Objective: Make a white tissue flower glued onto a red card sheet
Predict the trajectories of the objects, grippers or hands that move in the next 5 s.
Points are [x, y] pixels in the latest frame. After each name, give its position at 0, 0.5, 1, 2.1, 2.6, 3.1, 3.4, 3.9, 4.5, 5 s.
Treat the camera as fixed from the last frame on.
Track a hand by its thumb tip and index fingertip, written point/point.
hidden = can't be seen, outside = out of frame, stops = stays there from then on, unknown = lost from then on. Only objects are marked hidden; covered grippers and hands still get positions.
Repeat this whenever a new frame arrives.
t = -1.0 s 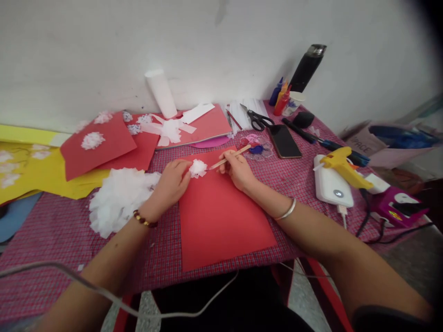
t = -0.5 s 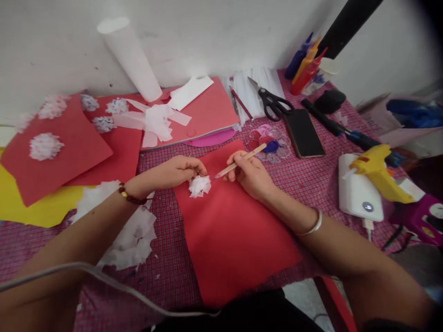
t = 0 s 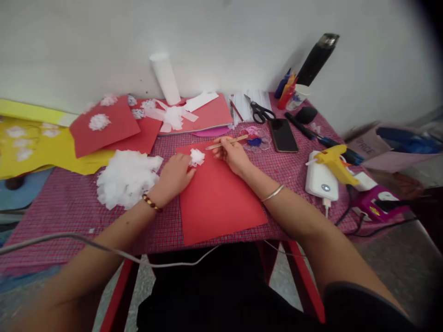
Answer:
wooden craft stick: [227, 142] [213, 141] [224, 137] [221, 147] [226, 144] [229, 163] [227, 164] [220, 150] stops
yellow hot glue gun: [335, 160] [335, 160] [335, 160] [335, 160] [335, 160] [335, 160] [335, 160] [336, 153] [409, 137] [224, 160]
left hand: [194, 169]/[193, 160] [191, 175]/[194, 174] [188, 169]/[189, 169] [194, 167]/[197, 163] [194, 164]/[197, 167] [197, 161]/[195, 160] [203, 158]/[201, 155] [199, 155]/[198, 157] [202, 155]/[200, 156] [198, 153]/[194, 158]
right hand: [220, 136]/[217, 142] [202, 141]/[198, 141] [214, 134]/[216, 144] [211, 150]/[214, 147] [219, 144]/[217, 140] [226, 158]/[220, 156] [230, 166]/[222, 158] [335, 166]/[345, 156] [406, 148]/[377, 132] [218, 163]/[221, 173]

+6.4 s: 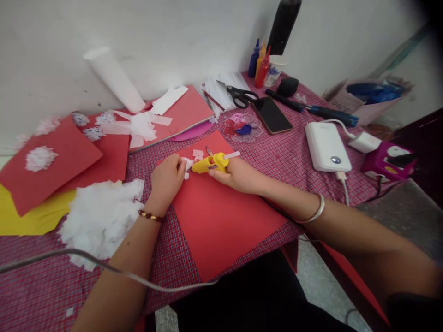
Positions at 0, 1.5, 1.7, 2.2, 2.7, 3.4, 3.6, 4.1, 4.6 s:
wooden craft stick: [209, 151] [208, 153] [215, 149] [236, 168] [221, 164] [227, 158] [223, 165] [224, 158] [240, 137]
yellow hot glue gun: [213, 163] [332, 139] stops
small white tissue square: [198, 154] [198, 154] [199, 154] [178, 171] [182, 175] [181, 172] [179, 175] [177, 168] [199, 152]
left hand: [183, 161]/[181, 169] [184, 149]/[187, 144] [201, 152]/[197, 151] [179, 170]/[174, 172] [180, 174]/[179, 172] [177, 174]/[175, 171] [184, 175]/[178, 168] [172, 167]/[167, 162] [202, 154]/[196, 152]
right hand: [208, 172]/[209, 172] [220, 164]/[209, 153] [224, 161]/[212, 151] [225, 172]/[221, 158] [211, 165]/[204, 172] [218, 159]/[213, 167] [213, 167]/[206, 174] [214, 159]/[207, 164] [229, 124]/[217, 142]

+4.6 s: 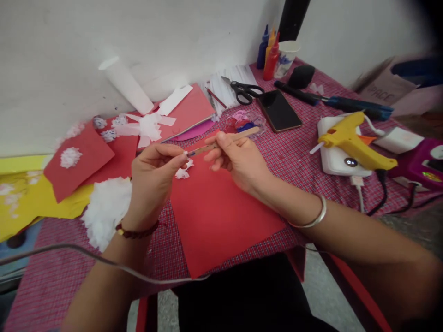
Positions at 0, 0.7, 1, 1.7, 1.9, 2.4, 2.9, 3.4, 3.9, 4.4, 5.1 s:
wooden craft stick: [223, 141] [207, 155] [204, 159] [217, 152] [214, 154] [214, 154] [215, 155] [214, 159] [212, 158] [214, 158] [221, 148]
small white tissue square: [187, 155] [188, 168] hidden hidden hidden hidden hidden hidden hidden hidden hidden
small white tissue square: hidden hidden hidden hidden hidden hidden [149, 180] [181, 178] [183, 180] [186, 179] [194, 165]
left hand: [189, 157]/[183, 156] [175, 166]/[176, 172] [176, 167]/[176, 173] [113, 178]/[116, 182] [123, 230]/[124, 232] [133, 220]/[137, 220] [154, 188]/[147, 186] [186, 182]/[183, 178] [180, 181]/[180, 175] [183, 182]/[185, 180] [191, 169]/[189, 169]
right hand: [214, 128]/[206, 145] [197, 157]/[197, 166] [194, 163]/[193, 172] [206, 149]/[205, 159] [202, 152]/[203, 162] [202, 153]/[203, 162] [200, 155]/[201, 161] [199, 162]/[196, 167] [201, 159]/[198, 163] [197, 155]/[198, 169] [206, 152]/[205, 156]

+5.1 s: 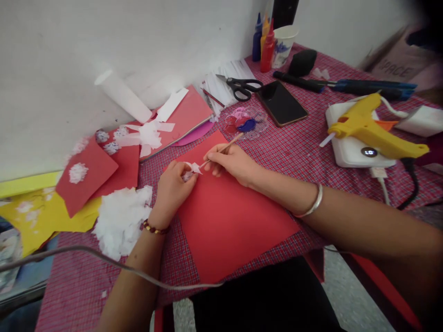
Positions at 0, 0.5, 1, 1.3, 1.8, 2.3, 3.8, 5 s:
wooden craft stick: [221, 150] [212, 159] [208, 163] [209, 162] [213, 162] [214, 161] [211, 167] [217, 151]
small white tissue square: hidden hidden hidden hidden hidden hidden [180, 189] [196, 174]
left hand: [193, 174]/[191, 174] [189, 171]/[187, 175] [187, 171]/[186, 175] [189, 172]/[187, 175] [128, 178]/[124, 174] [136, 249]/[142, 246] [178, 191]/[178, 185] [192, 176]/[189, 176]
right hand: [206, 155]/[206, 160] [201, 169]/[198, 174] [196, 171]/[194, 177] [197, 170]/[195, 175] [201, 167]/[201, 173] [201, 167]/[200, 172] [191, 176]/[192, 183] [204, 159]/[206, 162]

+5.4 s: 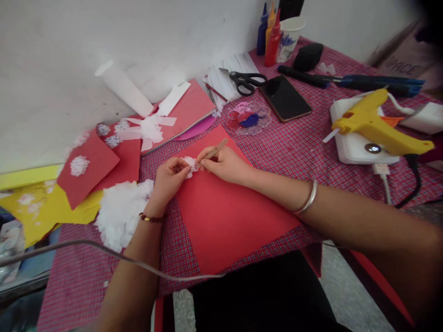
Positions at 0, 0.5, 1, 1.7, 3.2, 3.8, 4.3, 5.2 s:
wooden craft stick: [213, 152] [208, 156] [209, 157] [218, 146] [214, 145] [215, 142] [285, 160] [257, 184]
left hand: [193, 168]/[189, 170] [187, 164]/[189, 171] [193, 172]/[190, 172] [192, 175]/[184, 155] [196, 166]/[197, 172] [137, 162]/[153, 166] [191, 251]/[195, 234] unknown
right hand: [203, 162]/[197, 165] [201, 165]/[195, 170] [201, 164]/[198, 171] [206, 153]/[205, 155] [208, 151]/[210, 152] [209, 148]/[210, 147] [263, 164]/[258, 163] [246, 180]/[243, 178]

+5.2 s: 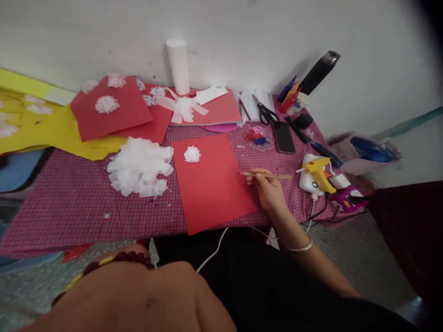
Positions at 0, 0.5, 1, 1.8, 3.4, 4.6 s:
wooden craft stick: [267, 175] [267, 176] [254, 162] [257, 165] [221, 111] [221, 111]
yellow hot glue gun: [318, 171] [318, 171] [318, 171] [318, 171] [318, 163] [254, 163]
right hand: [255, 173]/[252, 172] [256, 175]/[253, 172] [246, 164]/[241, 163] [250, 165]/[243, 164] [320, 178]/[326, 164] [245, 169]/[244, 169]

